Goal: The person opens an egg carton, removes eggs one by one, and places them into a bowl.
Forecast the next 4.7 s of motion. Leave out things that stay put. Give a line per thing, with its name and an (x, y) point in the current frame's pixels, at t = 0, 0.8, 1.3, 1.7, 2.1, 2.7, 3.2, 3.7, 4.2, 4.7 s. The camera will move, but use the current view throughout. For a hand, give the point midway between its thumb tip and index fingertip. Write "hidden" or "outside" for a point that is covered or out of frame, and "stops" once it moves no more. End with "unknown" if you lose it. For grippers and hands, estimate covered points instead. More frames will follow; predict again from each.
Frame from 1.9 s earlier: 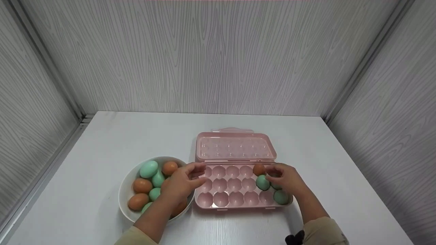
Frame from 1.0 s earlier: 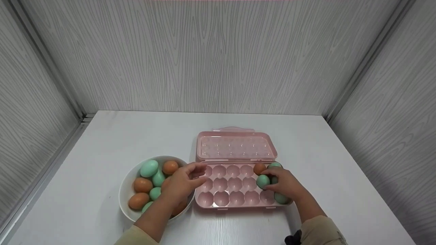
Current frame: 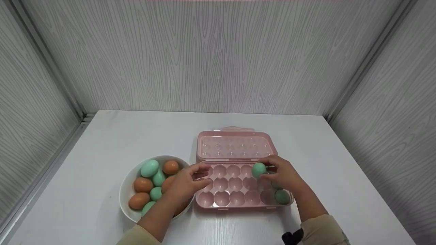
green egg: (259, 170) (227, 172) (221, 172) (219, 172) (210, 169) (190, 164) (172, 165) (158, 172) stops
left hand: (210, 170) (222, 170) (222, 167) (221, 167) (212, 163) (191, 159) (173, 161) (160, 167) stops
right hand: (254, 166) (224, 167) (219, 168) (218, 168) (222, 164) (225, 163) stops

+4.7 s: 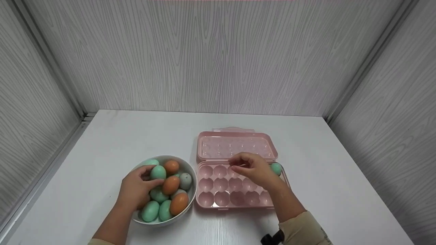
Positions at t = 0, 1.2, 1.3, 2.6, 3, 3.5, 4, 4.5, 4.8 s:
left hand: (158, 169) (157, 173) (157, 172) (196, 164) (204, 166) (206, 168) stops
right hand: (227, 163) (228, 163) (228, 163) (261, 155) (263, 157) (260, 160) (256, 164) stops

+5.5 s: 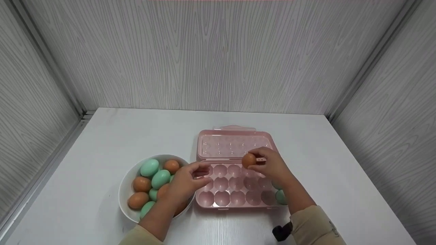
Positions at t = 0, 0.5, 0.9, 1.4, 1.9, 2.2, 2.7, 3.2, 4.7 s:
brown egg: (249, 161) (231, 168) (219, 174) (215, 173) (208, 171) (197, 167) (173, 168) (150, 171) (144, 180)
left hand: (210, 168) (214, 169) (218, 168) (216, 167) (210, 165) (199, 162) (175, 163) (152, 166) (144, 172)
right hand: (244, 157) (226, 165) (215, 169) (212, 167) (218, 162) (221, 162) (224, 162) stops

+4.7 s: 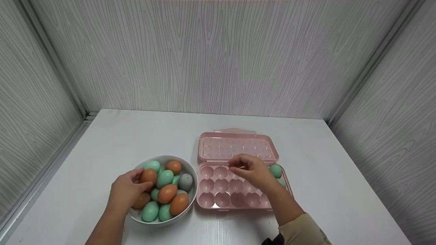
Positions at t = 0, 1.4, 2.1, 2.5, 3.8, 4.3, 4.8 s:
brown egg: (148, 179) (148, 188) stops
green egg: (284, 198) (284, 198) (284, 198) (284, 198) (283, 198) (283, 190) (265, 181)
left hand: (146, 173) (159, 164) (184, 163) (191, 166) (197, 170) (200, 171) (213, 175)
right hand: (226, 164) (247, 158) (275, 166) (280, 187) (277, 195) (278, 186) (260, 177)

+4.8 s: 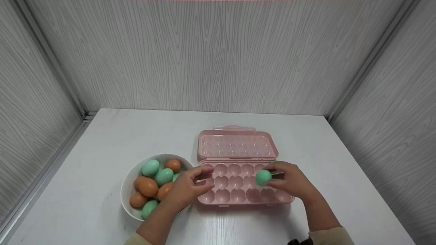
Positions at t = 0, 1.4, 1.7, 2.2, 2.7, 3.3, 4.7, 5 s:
green egg: (264, 178) (218, 176) (208, 174) (184, 170) (178, 172) stops
left hand: (213, 173) (220, 170) (209, 168) (185, 165) (178, 167) (178, 167) (178, 162) (190, 159)
right hand: (260, 174) (217, 171) (220, 166) (226, 164) (228, 164) (230, 165) (236, 161) (248, 157)

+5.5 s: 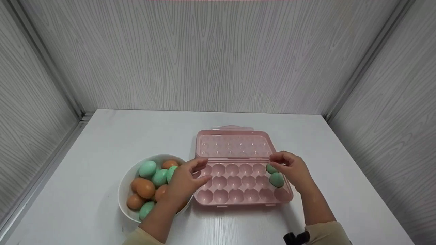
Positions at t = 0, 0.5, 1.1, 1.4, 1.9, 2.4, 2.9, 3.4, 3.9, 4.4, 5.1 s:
green egg: (277, 180) (277, 180) (275, 180) (275, 180) (277, 176) (265, 168) (235, 173) (224, 175) (209, 169) (189, 170) (160, 189)
left hand: (208, 164) (212, 167) (216, 169) (215, 169) (214, 169) (217, 170) (225, 171) (224, 167) (210, 164) (190, 164) (162, 183)
right hand: (267, 157) (275, 169) (271, 175) (271, 176) (273, 171) (260, 163) (230, 168) (219, 169) (221, 164) (224, 166) (227, 167)

